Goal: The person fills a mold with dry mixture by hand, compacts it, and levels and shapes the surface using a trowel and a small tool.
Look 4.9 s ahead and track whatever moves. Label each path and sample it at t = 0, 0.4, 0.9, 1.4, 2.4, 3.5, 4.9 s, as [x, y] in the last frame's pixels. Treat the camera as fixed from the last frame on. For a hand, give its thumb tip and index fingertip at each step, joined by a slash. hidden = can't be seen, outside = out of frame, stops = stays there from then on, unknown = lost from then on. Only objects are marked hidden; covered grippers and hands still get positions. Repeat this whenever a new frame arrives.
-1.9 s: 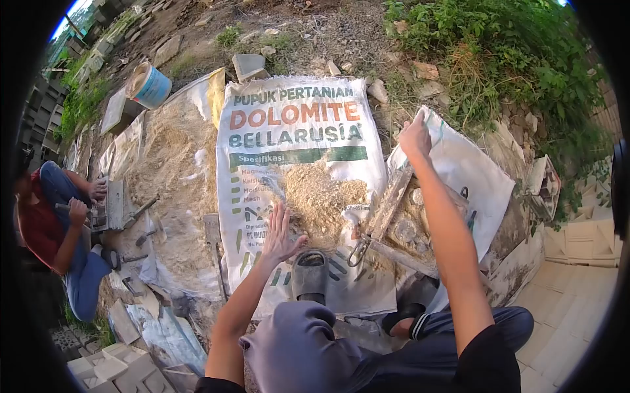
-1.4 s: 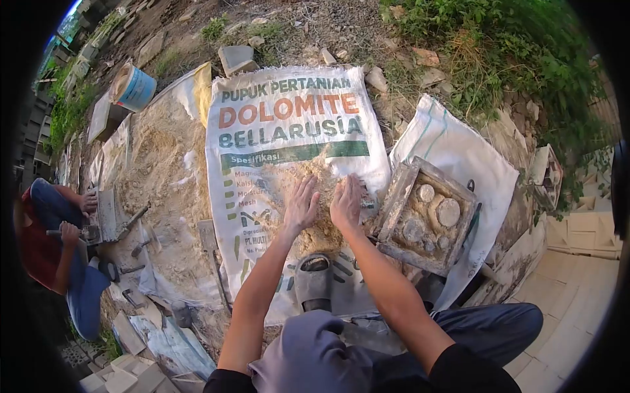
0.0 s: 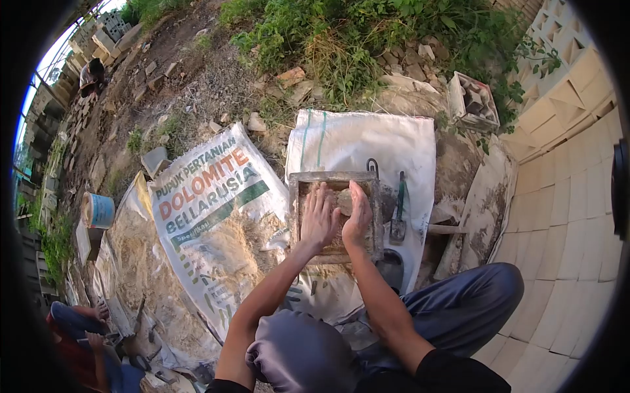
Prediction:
left hand: [336, 208]/[327, 188] [340, 229]/[327, 206] [326, 240]/[319, 218] [322, 247]/[309, 221] [324, 231]/[311, 203] [297, 239]/[303, 207] [322, 252]/[300, 252]
right hand: [364, 195]/[355, 183] [380, 195]/[374, 184] [322, 230]/[328, 208] [322, 250]/[335, 224] [334, 238]/[339, 213] [368, 227]/[390, 212] [379, 222]/[385, 205]

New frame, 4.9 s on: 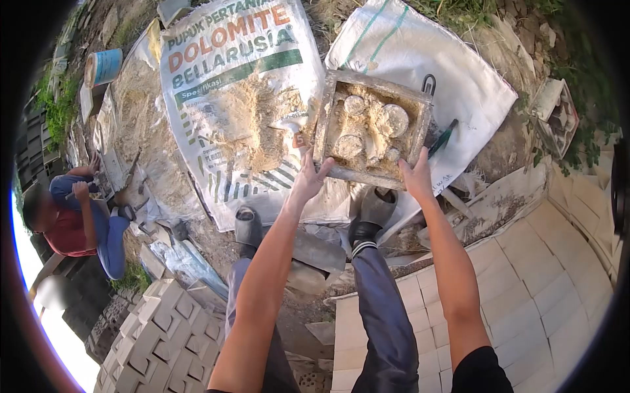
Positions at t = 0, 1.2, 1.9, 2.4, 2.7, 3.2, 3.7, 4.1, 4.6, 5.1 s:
printed dolomite sack: [246, 113] [245, 132] [230, 113] [229, 112] [248, 110] [242, 123] [246, 107] stops
flat-bladed trowel: hidden hidden hidden hidden hidden hidden [424, 150] [427, 157] [370, 182] [257, 141]
left hand: [332, 161]/[309, 146] [228, 192]/[205, 199] [177, 184]/[181, 177] [165, 196]/[157, 191] [217, 200]/[213, 177] [202, 225]/[187, 212] [372, 217]/[370, 203] [414, 226]/[414, 217] [278, 192]/[280, 191] [243, 83]/[234, 68]
right hand: [404, 161]/[419, 146] [325, 203]/[341, 193] [208, 236]/[223, 201] [242, 245]/[253, 214] [271, 241]/[280, 222] [273, 230]/[283, 228] [417, 195]/[411, 193] [416, 186]/[414, 191] [351, 232]/[362, 227] [251, 179]/[261, 179]

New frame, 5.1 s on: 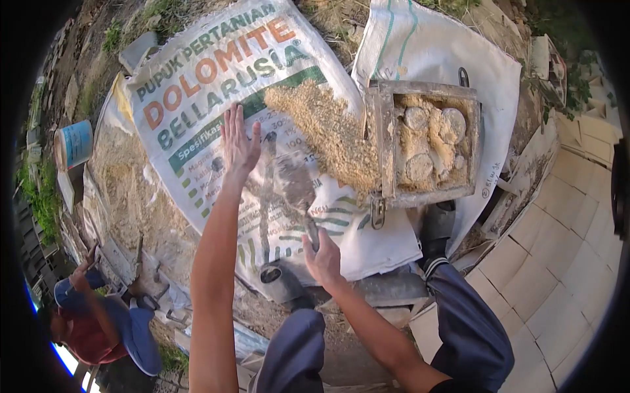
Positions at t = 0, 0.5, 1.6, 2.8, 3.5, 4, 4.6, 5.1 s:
flat-bladed trowel: [298, 192] [288, 196] stops
white sack with green stripes: [453, 74] [453, 74] [483, 92] [466, 72] stops
left hand: [257, 123]/[238, 106] [330, 115]/[336, 96] [274, 121]/[272, 99] [319, 141]/[324, 126] [330, 137]/[358, 123] [417, 115]/[422, 107] [336, 155]/[344, 132] [287, 174]/[280, 160]
right hand: [305, 239]/[315, 235] [342, 174]/[374, 170] [430, 149]/[427, 131] [345, 149]/[365, 132] [376, 161]/[362, 139] [451, 161]/[453, 136] [341, 120]/[358, 104] [297, 214]/[302, 198]

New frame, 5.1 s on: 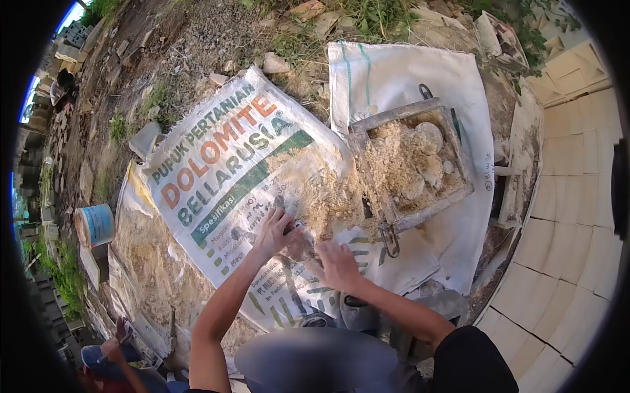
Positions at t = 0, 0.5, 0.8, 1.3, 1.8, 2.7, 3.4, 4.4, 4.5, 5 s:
flat-bladed trowel: [303, 251] [291, 243] [317, 231] [351, 205] [406, 198] [467, 186] [463, 189] [417, 192] stops
left hand: [299, 229]/[291, 219] [242, 218]/[237, 210] [262, 233]/[247, 216] [262, 236]/[244, 218] [363, 178]/[355, 149] [433, 165]/[427, 134] [417, 172]/[416, 141] [371, 226]/[373, 207] [365, 235]/[373, 215] [357, 204]/[353, 181]
right hand: [316, 261]/[317, 246] [301, 269]/[302, 252] [321, 255]/[323, 237] [349, 234]/[354, 212] [398, 214]/[410, 191] [464, 205]/[462, 188] [459, 207]/[458, 192] [414, 213]/[417, 194] stops

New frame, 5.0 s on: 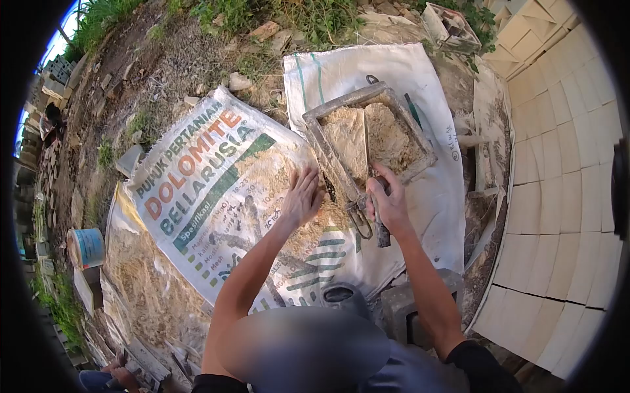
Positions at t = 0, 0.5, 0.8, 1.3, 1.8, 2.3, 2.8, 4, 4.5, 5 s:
flat-bladed trowel: [368, 159] [366, 160] [330, 185] [312, 232] [319, 214] [306, 191] [419, 160] [183, 281] [149, 247] [126, 239]
left hand: [322, 192]/[316, 173] [294, 170]/[284, 151] [299, 206]/[290, 187] [232, 226]/[214, 215] [234, 222]/[214, 216] [233, 221]/[215, 215] [358, 153]/[346, 124] [218, 311]/[210, 320] [178, 322]/[170, 324] [212, 339]/[200, 339]
right hand: [372, 181]/[371, 165] [370, 182]/[369, 168] [342, 212]/[339, 196] [326, 249]/[317, 232] [327, 238]/[324, 216] [318, 216]/[319, 188] [417, 172]/[411, 161] [206, 298]/[210, 284] [162, 263]/[166, 249] [141, 244]/[138, 234]

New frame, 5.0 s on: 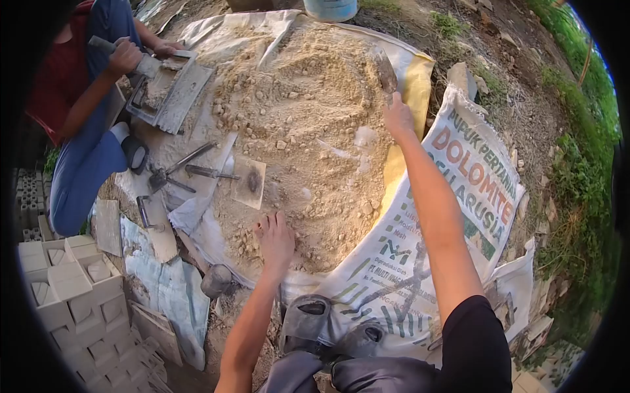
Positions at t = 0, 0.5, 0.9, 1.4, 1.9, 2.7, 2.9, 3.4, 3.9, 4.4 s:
flat-bladed trowel: [387, 79] [346, 137] [313, 109] [336, 179] [344, 211] [377, 233] [430, 273] [484, 353] [480, 368] [412, 292]
left hand: [285, 230]/[280, 214] [252, 241]/[247, 229] [267, 243]/[251, 226] [276, 221]/[266, 206] [298, 211]/[299, 197] [359, 207]/[367, 186] [436, 251]/[441, 227] [511, 329]/[510, 322] [501, 339]/[504, 333] [332, 278]/[323, 271]
right hand: [387, 105]/[396, 100] [373, 166]/[374, 152] [336, 128]/[335, 122] [363, 206]/[362, 195] [349, 246]/[355, 233] [371, 275]/[379, 265] [411, 315]/[421, 305] [476, 359]/[475, 360] [473, 371]/[476, 372] [392, 324]/[398, 318]

